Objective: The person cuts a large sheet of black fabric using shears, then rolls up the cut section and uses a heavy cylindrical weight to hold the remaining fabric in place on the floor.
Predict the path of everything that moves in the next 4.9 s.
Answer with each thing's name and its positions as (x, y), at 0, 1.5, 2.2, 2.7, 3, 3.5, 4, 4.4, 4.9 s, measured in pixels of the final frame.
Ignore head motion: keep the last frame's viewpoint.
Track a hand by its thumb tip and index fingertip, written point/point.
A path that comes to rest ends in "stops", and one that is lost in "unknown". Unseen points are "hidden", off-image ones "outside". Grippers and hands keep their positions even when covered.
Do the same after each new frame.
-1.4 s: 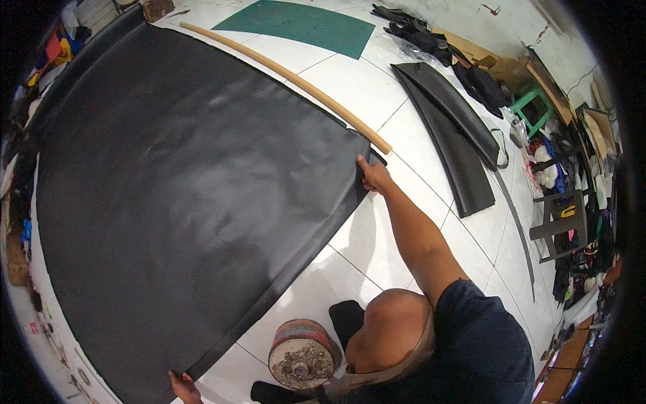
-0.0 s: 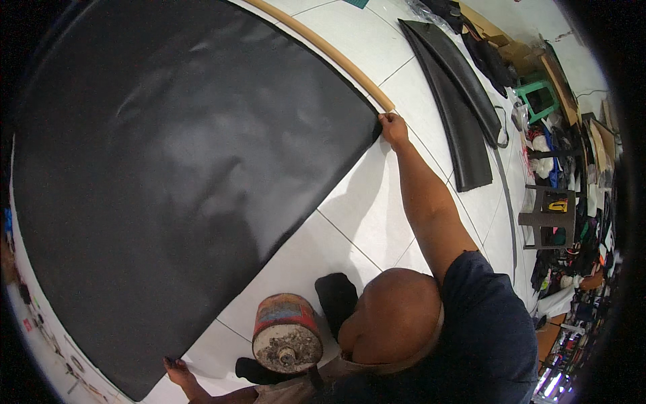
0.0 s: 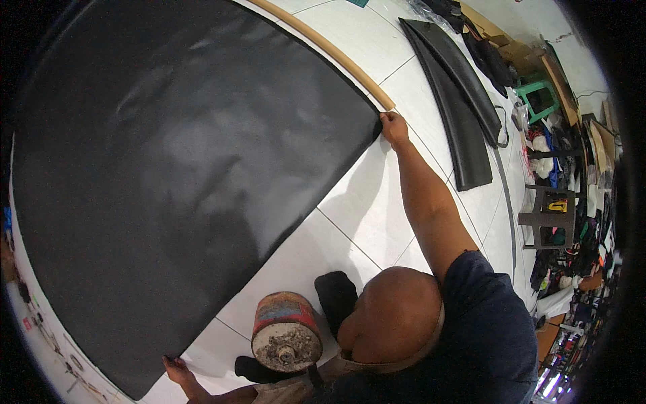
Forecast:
large black fabric sheet: (177, 157) (100, 261) (125, 215) (84, 124) stops
rusty red cylindrical weight: (286, 331) (286, 331) (286, 331) (283, 333) (292, 329) (223, 265) (236, 241) (209, 254) (205, 248)
left hand: (162, 359)/(165, 356) (158, 364)/(166, 367) (198, 339)/(183, 332) (193, 339)/(180, 332) (198, 338)/(177, 324) (197, 339)/(173, 319) (206, 341)/(183, 319) (186, 311)/(171, 299) outside/(217, 389)
right hand: (376, 111)/(379, 114) (294, 220)/(285, 216) (282, 233)/(272, 227) (298, 352)/(277, 344) (293, 344)/(287, 338) (228, 281)/(235, 266) (239, 249)/(242, 234) (234, 283)/(224, 243) outside/(509, 372)

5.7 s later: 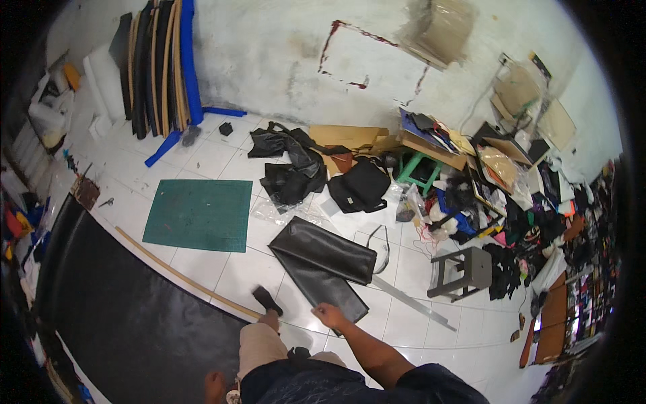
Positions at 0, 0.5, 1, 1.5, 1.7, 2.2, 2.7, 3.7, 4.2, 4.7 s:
long cardboard tube: (182, 277) (182, 277) (182, 277) (182, 277) (182, 277) (182, 277) (182, 277) (182, 277) (182, 277) (175, 258)
left hand: (224, 374)/(226, 375) (182, 267)/(181, 271) (167, 266)/(164, 274) (169, 237)/(175, 244) (122, 217)/(125, 225) (109, 196)/(113, 202) (107, 147)/(114, 147) (147, 267)/(148, 276) (143, 263)/(147, 274) (165, 262)/(174, 261)
right hand: (316, 312)/(322, 311) (342, 301)/(347, 302) (276, 180)/(281, 183) (193, 133)/(194, 134) (151, 159)/(155, 160) (101, 171)/(100, 174) (102, 146)/(107, 146) (115, 240)/(112, 247) (123, 234)/(120, 242) (122, 227)/(120, 235)

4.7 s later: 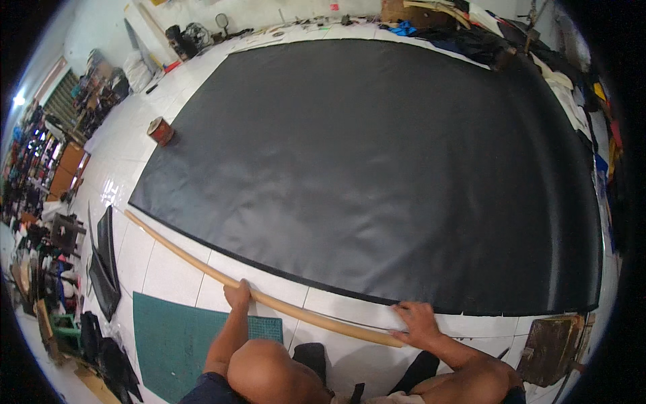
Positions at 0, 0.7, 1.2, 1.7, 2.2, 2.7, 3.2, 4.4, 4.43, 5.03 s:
large black fabric sheet: (358, 162) (358, 162) (358, 162) (358, 162) (358, 162) (358, 162) (358, 162) (448, 225) (448, 225) (456, 224)
long cardboard tube: (242, 291) (325, 222) (431, 154) (472, 173) (265, 228) (259, 295) (277, 296) stops
black-handled shears: (503, 355) hidden hidden hidden hidden hidden (501, 361) (450, 347) (450, 347) (454, 333)
left hand: (246, 277)/(231, 283) (296, 259)/(276, 242) (295, 262)/(276, 244) (268, 261)/(248, 252) (261, 266)/(252, 265) (255, 291)/(249, 295) (302, 267)/(307, 251) (423, 308)/(422, 305) (423, 309)/(423, 305) (428, 310)/(430, 305)
right hand: (397, 332)/(398, 308) (428, 289)/(427, 271) (476, 266)/(482, 254) (482, 271)/(490, 260) (389, 295)/(385, 273) (384, 313)/(382, 300) (472, 361)/(479, 361) (417, 375)/(418, 372) (415, 372)/(415, 370) (413, 355)/(412, 362)

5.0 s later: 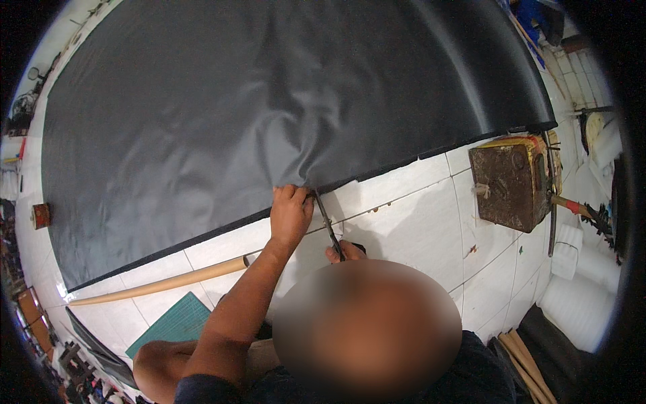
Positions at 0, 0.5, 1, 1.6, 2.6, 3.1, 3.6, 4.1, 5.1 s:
large black fabric sheet: (247, 96) (246, 93) (248, 88) (247, 87) (237, 71) (233, 70) (234, 78) (242, 94) (242, 94)
black-handled shears: (330, 229) (329, 224) (320, 197) (332, 206) (313, 179) (304, 147) (283, 114) (270, 73) (252, 17)
left hand: (309, 199)/(308, 193) (310, 198)/(309, 193) (307, 203)/(306, 193) (303, 200)/(298, 199) (304, 209)/(303, 197) (308, 218)/(306, 199) (304, 222)/(302, 197) (310, 228)/(306, 204) (285, 136)/(275, 121)
right hand: (327, 254)/(333, 260) (326, 246)/(336, 258) (316, 219)/(328, 229) (335, 233)/(344, 247) (309, 201)/(320, 215) (299, 162)/(308, 183) (277, 125)/(291, 146) (262, 85)/(274, 103) (240, 21)/(248, 34)

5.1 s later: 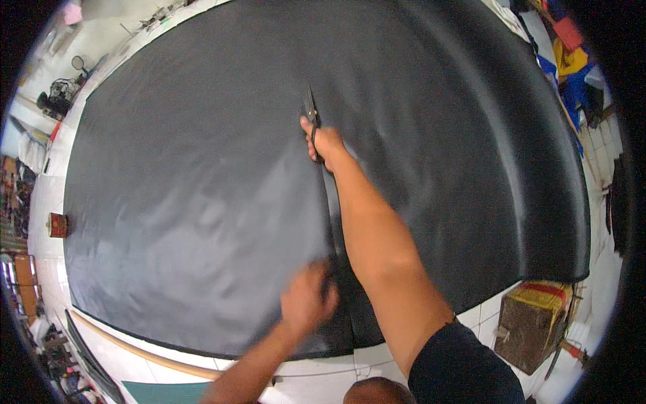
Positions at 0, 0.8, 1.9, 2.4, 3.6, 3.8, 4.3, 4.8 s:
black-handled shears: (314, 118) (317, 141) (295, 47) (297, 56) (281, 7) outside outside (305, 11)
left hand: (333, 288)/(325, 267) (320, 195)/(288, 167) (321, 202)/(292, 184) (279, 59)/(260, 51) (282, 73)/(262, 64) (283, 74)/(264, 66) (288, 72)/(268, 65) (292, 63)/(271, 57)
right hand: (299, 121)/(307, 141) (307, 129)/(314, 153) (284, 50)/(294, 65) (287, 51)/(296, 64) (274, 10)/(280, 19) (272, 3)/(277, 12) outside/(278, 3) (399, 143)/(418, 138)

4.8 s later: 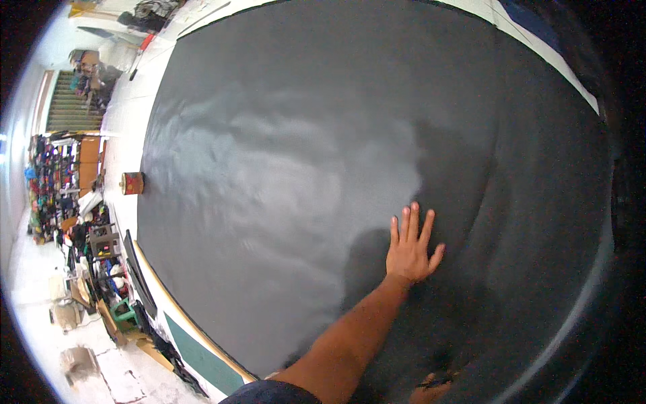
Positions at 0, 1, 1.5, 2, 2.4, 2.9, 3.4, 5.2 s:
black-handled shears: (514, 210) outside outside outside outside outside hidden hidden
left hand: (442, 247)/(428, 211) (266, 346)/(268, 331) (232, 351)/(231, 343) outside outside outside unknown
right hand: (437, 370)/(453, 371) outside outside outside outside outside unknown

